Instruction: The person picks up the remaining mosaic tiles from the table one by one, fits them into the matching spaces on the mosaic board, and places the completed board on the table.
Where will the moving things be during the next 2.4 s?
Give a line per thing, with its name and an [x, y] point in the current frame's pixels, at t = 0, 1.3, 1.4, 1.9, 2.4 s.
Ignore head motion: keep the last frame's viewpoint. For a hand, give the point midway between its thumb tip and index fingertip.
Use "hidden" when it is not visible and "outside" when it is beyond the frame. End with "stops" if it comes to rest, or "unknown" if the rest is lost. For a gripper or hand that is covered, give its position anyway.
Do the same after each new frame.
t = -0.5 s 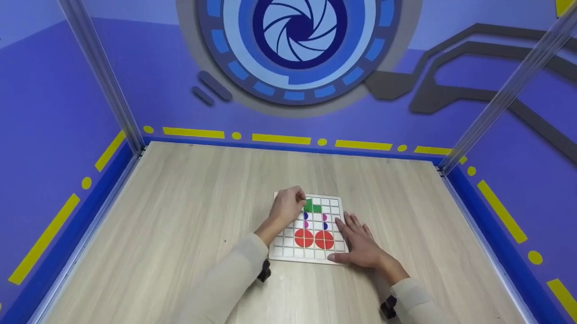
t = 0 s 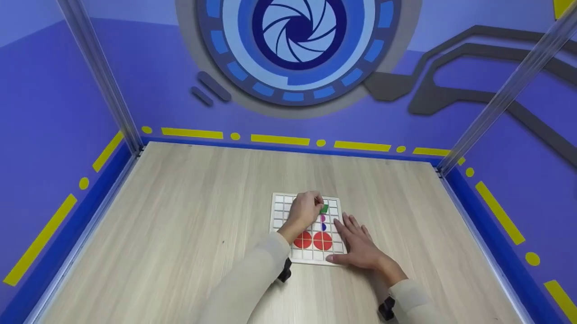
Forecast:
left hand: [326, 207] [326, 210] [325, 210] [319, 209] [307, 211]

